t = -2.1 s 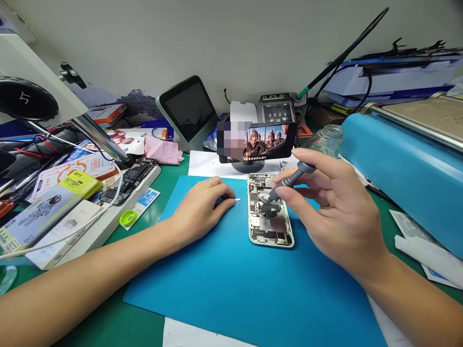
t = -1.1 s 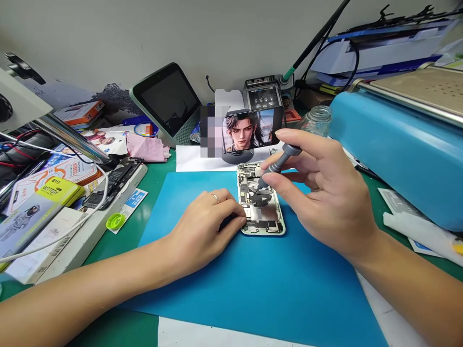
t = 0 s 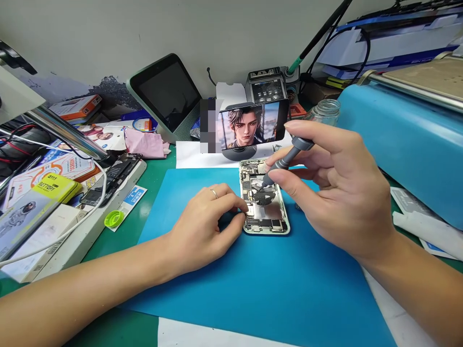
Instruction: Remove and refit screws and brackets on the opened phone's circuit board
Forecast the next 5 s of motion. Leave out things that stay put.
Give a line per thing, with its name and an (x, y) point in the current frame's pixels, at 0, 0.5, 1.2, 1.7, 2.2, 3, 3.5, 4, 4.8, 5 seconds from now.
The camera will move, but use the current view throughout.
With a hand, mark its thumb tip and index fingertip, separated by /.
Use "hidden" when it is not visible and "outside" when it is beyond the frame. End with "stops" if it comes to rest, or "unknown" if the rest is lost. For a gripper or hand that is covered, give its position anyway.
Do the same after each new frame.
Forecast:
left hand: (241, 212)/(248, 216) (242, 222)/(263, 219) (238, 226)/(260, 225) (238, 228)/(260, 220) (233, 220)/(245, 222) stops

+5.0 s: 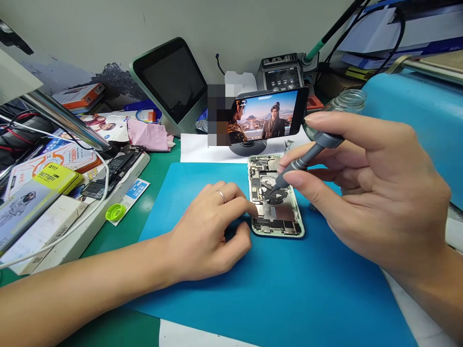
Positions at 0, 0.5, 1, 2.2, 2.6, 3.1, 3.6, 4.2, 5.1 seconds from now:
grey precision screwdriver: (305, 160) (277, 186) (275, 185) (288, 167) (291, 170) (283, 180) stops
left hand: (244, 219)/(257, 220) (254, 240)/(270, 224) (254, 240)/(259, 238) (253, 212)/(253, 219) (255, 216)/(256, 223) (256, 222)/(253, 233) (255, 223)/(252, 234) (260, 230)/(255, 238) (258, 230)/(254, 238)
right hand: (288, 177)/(309, 111) (269, 203)/(266, 154) (268, 199)/(263, 156) (279, 173)/(288, 125) (280, 185)/(282, 134) (274, 197)/(269, 153) stops

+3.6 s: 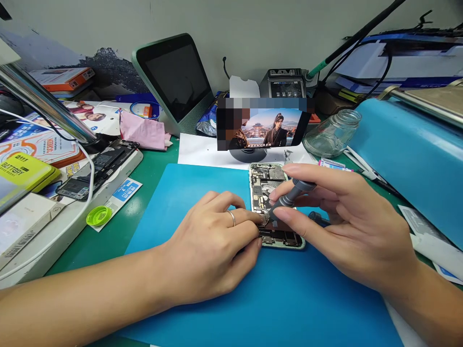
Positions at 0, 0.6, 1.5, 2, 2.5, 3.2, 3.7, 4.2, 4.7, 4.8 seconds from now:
grey precision screwdriver: (292, 196) (292, 196) (294, 195) (296, 194) (301, 189) (302, 188) (316, 183) (330, 182) stops
small silver metal bracket: (264, 218) (265, 220) (266, 220) (266, 221) (265, 221) (262, 219) (263, 219) (262, 207) stops
left hand: (259, 235)/(254, 245) (265, 243)/(257, 250) (263, 242)/(256, 249) (263, 241)/(258, 250) (263, 241)/(258, 251) (261, 237)/(257, 247) (259, 217)/(257, 228) (256, 207)/(257, 215) stops
right hand: (278, 209)/(283, 165) (278, 211)/(284, 166) (280, 209)/(288, 165) (282, 209)/(291, 163) (286, 202)/(304, 151) (285, 203)/(304, 151) (294, 196)/(323, 141) (307, 188)/(349, 148) (307, 189)/(356, 149) (307, 188)/(355, 147)

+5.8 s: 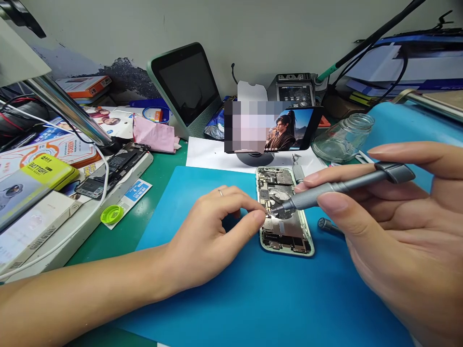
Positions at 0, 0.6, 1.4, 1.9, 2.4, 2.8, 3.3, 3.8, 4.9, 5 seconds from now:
grey precision screwdriver: (343, 186) (341, 187) (341, 186) (339, 188) (338, 187) (337, 188) (337, 184) (354, 177) (300, 209) (299, 208)
left hand: (263, 213)/(267, 220) (261, 213)/(269, 223) (260, 213)/(266, 223) (261, 214)/(265, 224) (260, 215)/(266, 224) (262, 218)/(267, 223) (260, 219)/(265, 222) (269, 256)/(264, 257) (266, 241)/(268, 226) (267, 240)/(267, 229)
right hand: (312, 190)/(365, 147) (308, 190)/(350, 149) (307, 189)/(351, 150) (307, 194)/(350, 155) (304, 192)/(346, 152) (306, 193)/(351, 155) (306, 186)/(347, 148) (315, 178)/(359, 132) (284, 221)/(286, 185) (285, 220)/(288, 184)

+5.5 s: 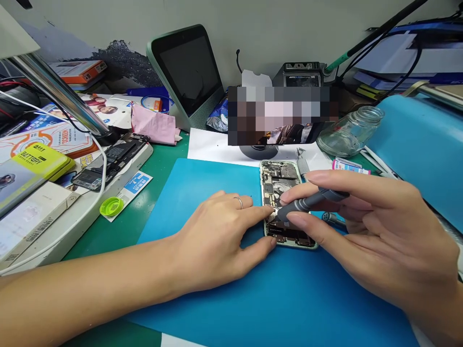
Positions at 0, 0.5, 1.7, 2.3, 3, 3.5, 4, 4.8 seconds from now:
grey precision screwdriver: (310, 201) (296, 208) (296, 207) (294, 209) (324, 191) (316, 195) (303, 198) (306, 194)
left hand: (272, 234)/(270, 225) (271, 234)/(270, 228) (274, 224)/(266, 233) (270, 230)/(264, 234) (272, 232)/(278, 225) (271, 232)/(275, 233) (270, 232)/(270, 239) (270, 232)/(273, 238)
right hand: (291, 215)/(296, 177) (284, 215)/(282, 184) (296, 215)/(282, 188) (291, 220)/(282, 187) (312, 207)/(344, 149) (304, 206)/(315, 158) (295, 208)/(296, 167) (295, 207)/(300, 161)

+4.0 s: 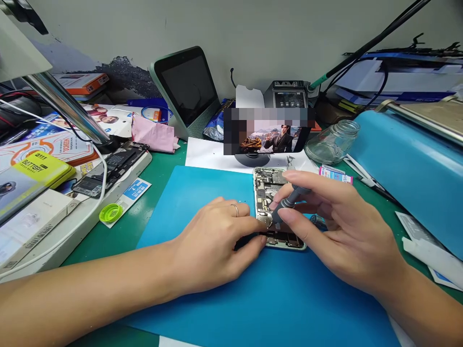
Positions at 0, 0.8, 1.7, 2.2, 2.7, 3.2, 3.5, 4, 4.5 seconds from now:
grey precision screwdriver: (288, 201) (291, 198) (292, 197) (291, 197) (289, 199) (285, 217) (284, 217) (288, 213) (290, 209)
left hand: (261, 234)/(263, 241) (262, 234)/(265, 240) (263, 235)/(267, 241) (264, 233)/(257, 248) (264, 234)/(255, 249) (263, 235)/(259, 248) (263, 235)/(259, 247) (263, 233)/(264, 244) (263, 231)/(262, 242)
right hand: (283, 211)/(281, 175) (283, 210)/(283, 169) (284, 208)/(282, 171) (284, 207)/(282, 172) (283, 210)/(282, 173) (282, 227)/(274, 200) (280, 225)/(274, 192) (281, 221)/(270, 196) (281, 217)/(276, 183)

